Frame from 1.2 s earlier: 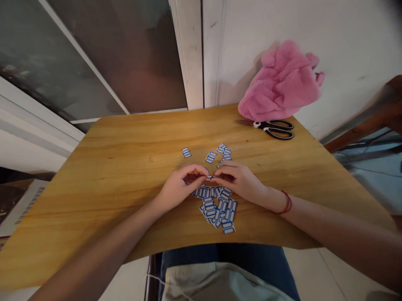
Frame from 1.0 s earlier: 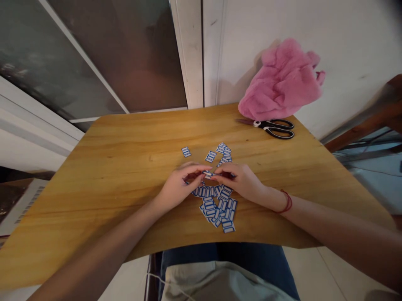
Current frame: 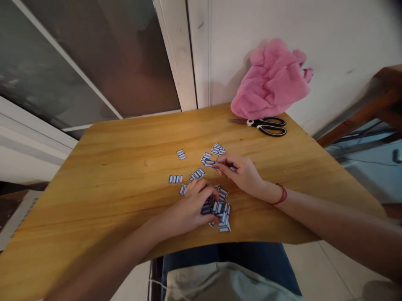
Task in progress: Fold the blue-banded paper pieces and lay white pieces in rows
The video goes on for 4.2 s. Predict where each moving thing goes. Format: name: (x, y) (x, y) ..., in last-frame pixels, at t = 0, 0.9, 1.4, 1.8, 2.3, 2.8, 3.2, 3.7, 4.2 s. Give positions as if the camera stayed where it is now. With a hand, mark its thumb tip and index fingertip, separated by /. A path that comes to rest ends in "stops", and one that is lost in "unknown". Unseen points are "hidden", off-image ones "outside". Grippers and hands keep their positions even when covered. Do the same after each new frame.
small stack of blue-bordered labels: (210, 164) (209, 168) (203, 184) (205, 183) (211, 165) (209, 168) (207, 173) (206, 178) (205, 177)
left hand: (220, 219)/(217, 202) (200, 191)/(196, 188) (199, 186)/(200, 178) (201, 186)/(202, 187) (215, 210)/(210, 195) (211, 199)/(208, 199) (203, 181)/(201, 181) (203, 180)/(200, 181) (200, 179)/(201, 178)
right hand: (215, 164)/(217, 170) (212, 170)/(216, 174) (208, 186)/(208, 189) (209, 180)/(209, 188) (217, 162)/(217, 167) (215, 166)/(216, 172) (213, 171)/(212, 175) (209, 180)/(204, 182) (209, 179)/(206, 178)

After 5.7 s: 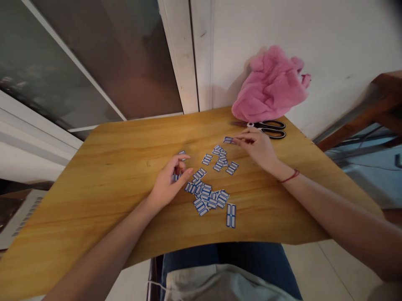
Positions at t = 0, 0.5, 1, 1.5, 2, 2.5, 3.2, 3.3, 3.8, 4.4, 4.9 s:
small stack of blue-bordered labels: (229, 140) (243, 136) stops
blue-bordered three-label piece: (183, 155) (183, 155) (183, 156) (183, 161) (185, 166) (184, 167) (191, 167) (191, 168) (205, 177) (205, 180) (180, 166)
blue-bordered three-label piece: (218, 166) (218, 166) (218, 166) (218, 166) (217, 167) (219, 168) (216, 168) (215, 169) (207, 176) hidden hidden
left hand: (191, 170)/(191, 160) (184, 160)/(184, 157) (181, 157)/(179, 148) (184, 162)/(181, 153) (184, 168)/(182, 160) (187, 167)/(183, 166) (196, 169)/(192, 169) (197, 169)/(193, 170) (207, 179)/(211, 173) (206, 178)/(211, 172) (184, 167)/(185, 161)
right hand: (234, 140)/(233, 140) (246, 136)/(247, 128) (218, 163)/(217, 153) (223, 156)/(225, 155) (218, 170)/(220, 168) (217, 170)/(219, 165) (215, 172)/(217, 169) (216, 171)/(218, 170) (210, 177)/(209, 175) (209, 180)/(202, 177) (210, 218)/(213, 193)

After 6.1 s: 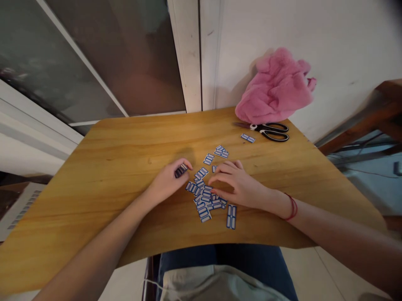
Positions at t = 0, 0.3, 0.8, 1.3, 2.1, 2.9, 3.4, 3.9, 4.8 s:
blue-bordered three-label piece: (180, 171) (188, 176) (185, 175) (185, 164) (194, 172) (203, 174) (170, 157) (161, 153) (170, 172)
left hand: (190, 174)/(191, 171) (201, 187)/(195, 177) (195, 184)/(191, 178) (190, 162)/(187, 165) (200, 167)/(203, 168) (207, 174)/(213, 171) (172, 156)/(175, 152) (172, 156)/(173, 153) (175, 174)/(172, 176)
right hand: (212, 191)/(209, 186) (209, 188)/(204, 175) (214, 176)/(211, 177) (217, 172)/(213, 174) (212, 173)/(216, 178) (209, 179)/(221, 182) (221, 160)/(223, 174) (236, 143)/(234, 158) (232, 147)/(241, 157)

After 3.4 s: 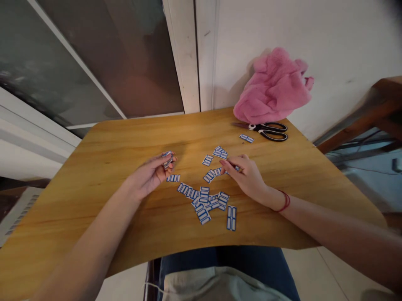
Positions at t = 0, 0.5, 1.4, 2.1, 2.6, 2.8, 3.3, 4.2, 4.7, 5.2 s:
blue-bordered three-label piece: (168, 159) (159, 155) (169, 174) (182, 173) (210, 193) (211, 195) (205, 181) stops
blue-bordered three-label piece: (235, 169) (235, 169) (235, 169) (233, 171) (207, 186) (207, 186) hidden hidden hidden hidden
left hand: (170, 158)/(173, 154) (171, 158)/(171, 155) (174, 176)/(171, 179) (186, 173)/(190, 166) (212, 180)/(223, 184) (218, 190)/(221, 189) (213, 186)/(216, 179) (203, 182)/(207, 182) stops
right hand: (220, 162)/(222, 175) (234, 143)/(233, 159) (230, 147)/(240, 157) (232, 167)/(237, 167) (209, 185)/(210, 184) (207, 184)/(209, 181) (208, 183)/(203, 179) (213, 182)/(211, 180) (209, 185)/(209, 180) (210, 184)/(210, 182)

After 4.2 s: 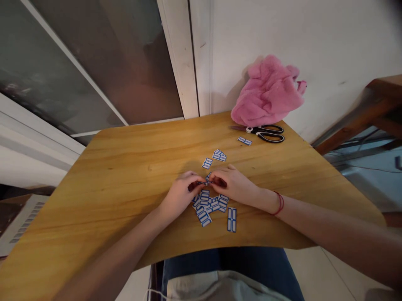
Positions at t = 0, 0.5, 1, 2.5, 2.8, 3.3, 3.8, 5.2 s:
blue-bordered three-label piece: (207, 182) (207, 183) (207, 185) hidden hidden (240, 146) stops
blue-bordered three-label piece: (207, 163) (207, 163) (207, 163) (207, 163) (207, 167) (201, 176) (199, 176) (207, 180)
left hand: (203, 185)/(207, 184) (205, 186)/(206, 186) (205, 187)/(207, 187) (194, 177)/(204, 167) (199, 182)/(207, 171) (199, 178)/(196, 167) (196, 178)/(195, 175) (212, 182)/(207, 179)
right hand: (213, 185)/(211, 183) (210, 188)/(209, 182) (211, 186)/(211, 184) (223, 161)/(217, 156) (221, 164)/(216, 159) (217, 165)/(217, 162) (217, 168)/(218, 167) (209, 179)/(214, 178)

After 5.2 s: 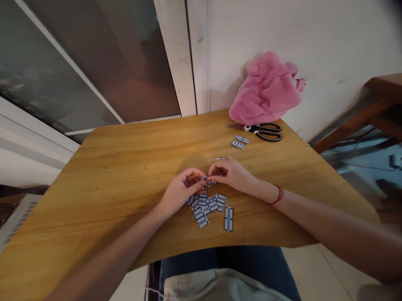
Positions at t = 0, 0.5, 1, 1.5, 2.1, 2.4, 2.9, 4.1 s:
blue-bordered three-label piece: (204, 179) (199, 172) (199, 173) (200, 173) (201, 174) (203, 179) (204, 179) (210, 182)
blue-bordered three-label piece: hidden (220, 178) (223, 175) (225, 172) (219, 175) (207, 179) hidden hidden
left hand: (209, 181)/(204, 178) (198, 173)/(194, 171) (198, 174)/(194, 172) (198, 174)/(195, 173) (200, 175)/(195, 173) (205, 181)/(200, 178) (202, 177)/(203, 179) (207, 187)/(204, 180)
right hand: (206, 178)/(211, 178) (221, 181)/(221, 175) (224, 177)/(225, 170) (226, 172)/(229, 167) (222, 174)/(227, 172) (210, 179)/(215, 177) (209, 178)/(216, 175) (213, 182)/(211, 181)

